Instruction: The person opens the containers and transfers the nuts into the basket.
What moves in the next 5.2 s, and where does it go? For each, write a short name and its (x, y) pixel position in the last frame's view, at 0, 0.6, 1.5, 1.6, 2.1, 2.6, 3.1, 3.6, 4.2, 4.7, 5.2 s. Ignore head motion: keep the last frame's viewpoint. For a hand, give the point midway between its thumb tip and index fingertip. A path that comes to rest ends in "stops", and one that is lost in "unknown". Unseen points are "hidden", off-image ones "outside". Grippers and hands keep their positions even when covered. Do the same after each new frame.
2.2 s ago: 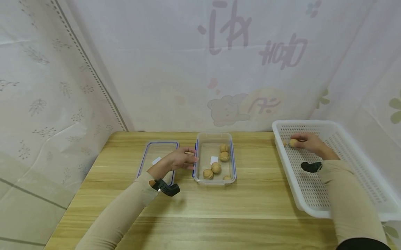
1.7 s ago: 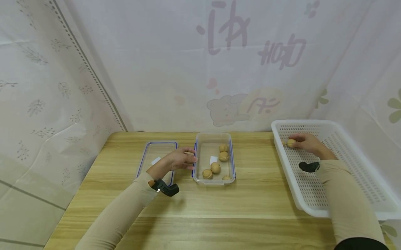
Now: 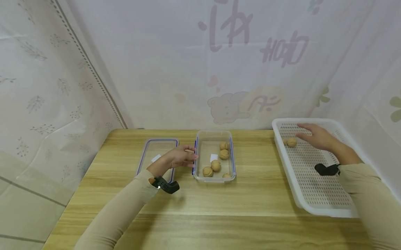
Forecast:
right hand: (294, 129) (280, 127) (249, 129) (245, 130) (225, 134) (211, 140) (203, 149) (202, 161) (202, 170) (202, 174) (199, 170)

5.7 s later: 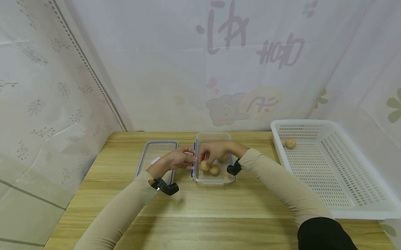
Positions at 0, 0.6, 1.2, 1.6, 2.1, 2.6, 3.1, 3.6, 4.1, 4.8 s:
walnut: (205, 165) (208, 156) (219, 144) (236, 134) (257, 128) (276, 125) (290, 126) (297, 130) (301, 135) (302, 142)
right hand: (198, 167) (202, 157) (214, 144) (231, 135) (253, 127) (274, 124) (288, 125) (296, 129) (298, 135) (298, 140)

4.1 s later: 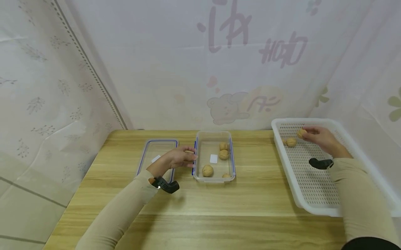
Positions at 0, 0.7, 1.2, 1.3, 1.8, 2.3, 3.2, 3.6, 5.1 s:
right hand: (299, 133) (299, 139) (299, 139) (300, 139) (304, 135) (303, 126) (275, 124) (255, 126) (206, 149)

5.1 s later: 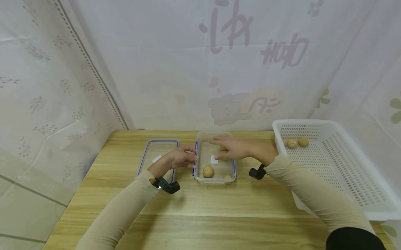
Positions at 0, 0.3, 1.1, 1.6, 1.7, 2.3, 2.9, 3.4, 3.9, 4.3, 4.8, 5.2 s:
walnut: (209, 172) (209, 172) (209, 172) (207, 172) (207, 172) (209, 170) (211, 160) (221, 146) (236, 133) (253, 125) (275, 116) (291, 114)
right hand: (206, 150) (202, 156) (201, 170) (200, 174) (201, 174) (202, 173) (204, 161) (213, 147) (229, 133) (247, 123) (271, 114) (288, 112)

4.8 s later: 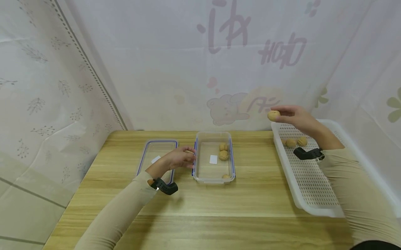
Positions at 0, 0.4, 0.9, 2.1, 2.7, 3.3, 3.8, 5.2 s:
walnut: (274, 115) (289, 114) (304, 121) (313, 139) stops
right hand: (269, 113) (287, 112) (300, 118) (311, 137) (311, 140) (311, 138) (311, 129) (268, 124)

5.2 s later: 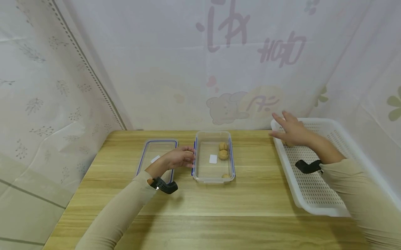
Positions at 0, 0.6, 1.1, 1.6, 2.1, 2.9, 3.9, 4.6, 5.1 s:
walnut: (226, 176) (226, 176) (226, 176) (226, 176) (226, 176) (226, 176) hidden (214, 163) (219, 150)
right hand: (268, 123) (245, 130) (228, 139) (214, 147) (208, 158) (218, 176) (222, 177) (209, 166) (212, 153)

